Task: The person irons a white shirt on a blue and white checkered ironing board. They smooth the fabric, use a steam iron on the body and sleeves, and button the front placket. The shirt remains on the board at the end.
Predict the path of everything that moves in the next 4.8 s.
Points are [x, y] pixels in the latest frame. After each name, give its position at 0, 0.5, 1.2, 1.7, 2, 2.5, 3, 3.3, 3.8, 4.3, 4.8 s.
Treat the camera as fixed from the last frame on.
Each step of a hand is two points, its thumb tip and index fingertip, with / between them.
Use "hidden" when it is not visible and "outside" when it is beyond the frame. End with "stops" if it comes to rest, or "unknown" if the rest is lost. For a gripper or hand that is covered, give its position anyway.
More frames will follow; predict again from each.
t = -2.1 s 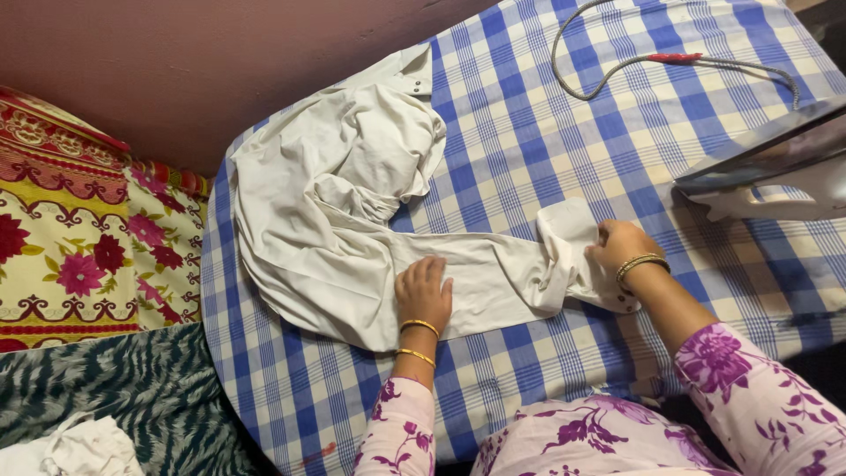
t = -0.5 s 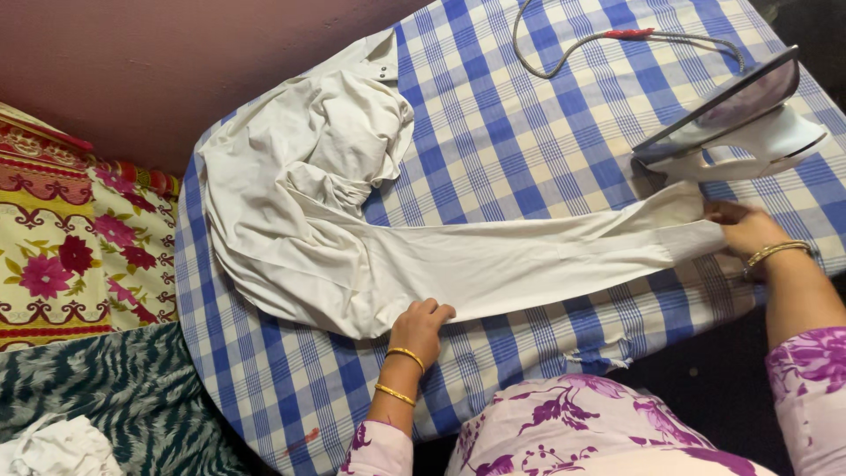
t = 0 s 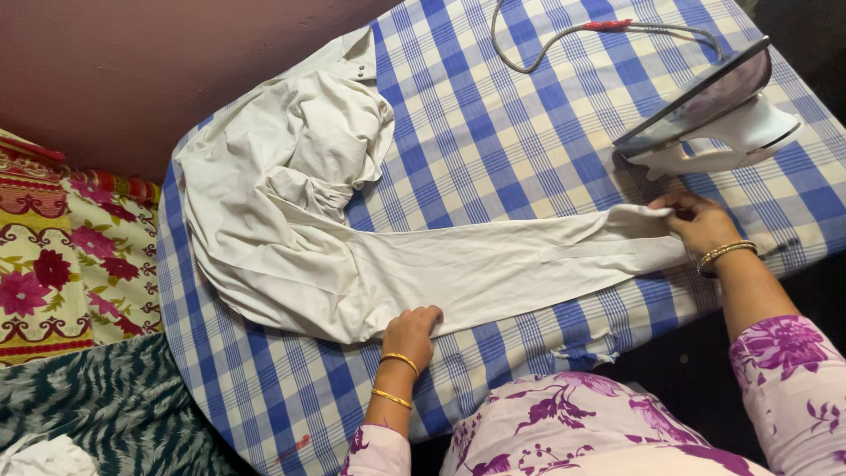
white long-sleeved shirt: [328, 234] [324, 234] [329, 242] [329, 242] [328, 237] [317, 236] [323, 252] [315, 258] [307, 255] [300, 267] [308, 266]
white and grey steam iron: [711, 119] [711, 119] [711, 119] [619, 150] [525, 284] [450, 255] [405, 252] [386, 255] [478, 266] [392, 295] [362, 320]
left hand: [424, 328]/[437, 321] [448, 310]/[453, 303] [414, 289]/[392, 269] [351, 354]/[365, 357] [363, 330]/[363, 337] [352, 338]/[353, 330] [359, 350]/[358, 351] [361, 353]/[351, 357] [337, 361]/[343, 374] [336, 372]/[341, 385] [309, 395]/[319, 390]
right hand: [658, 224]/[662, 206] [684, 215]/[673, 211] [682, 224]/[711, 211] [612, 192]/[623, 157] [508, 304]/[520, 278] [419, 270]/[435, 240] [411, 285]/[392, 258] [378, 293]/[367, 258] [444, 288]/[463, 250] [390, 333]/[374, 309] [376, 367]/[356, 342]

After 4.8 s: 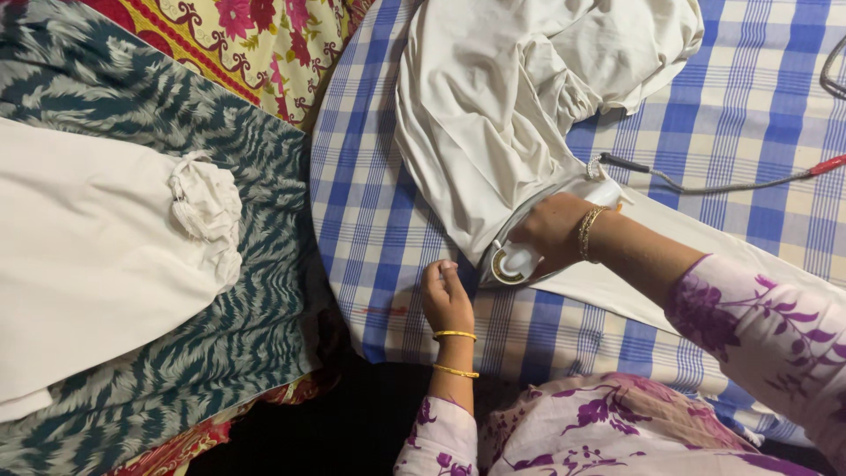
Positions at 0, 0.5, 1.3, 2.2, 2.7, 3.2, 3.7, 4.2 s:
white and grey steam iron: [545, 231] [626, 300] [719, 217] outside outside outside outside outside
left hand: [447, 263]/[452, 265] [485, 244]/[492, 247] [558, 272]/[542, 234] [615, 283]/[606, 233] [626, 287]/[622, 240] [666, 311]/[671, 261] [664, 309]/[674, 265] [666, 309]/[678, 269]
right hand: [535, 281]/[526, 247] [580, 330]/[593, 300] [661, 227]/[679, 196] [765, 298]/[814, 309] [777, 285]/[812, 288] outside outside [793, 325]/[809, 315]

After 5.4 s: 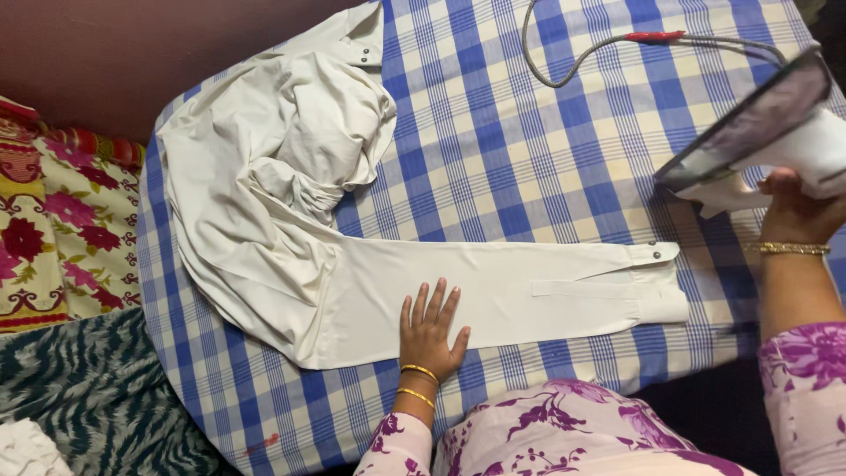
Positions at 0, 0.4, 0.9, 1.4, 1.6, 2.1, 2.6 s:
white long-sleeved shirt: [317, 231] [317, 231] [317, 231] [317, 231] [309, 225] [304, 244] [313, 289]
white and grey steam iron: [760, 143] [761, 169] [638, 215] stops
left hand: [465, 327]/[455, 287] [462, 326]/[452, 287] [431, 346]/[422, 313] [319, 358]/[334, 332] [313, 345]/[319, 324] [304, 336]/[306, 324] [306, 392]/[297, 390]
right hand: [778, 173]/[799, 155] [773, 222]/[814, 208] [543, 306]/[542, 286] [479, 345]/[473, 306] [502, 341]/[505, 293] [618, 284]/[591, 258] [669, 291]/[664, 276]

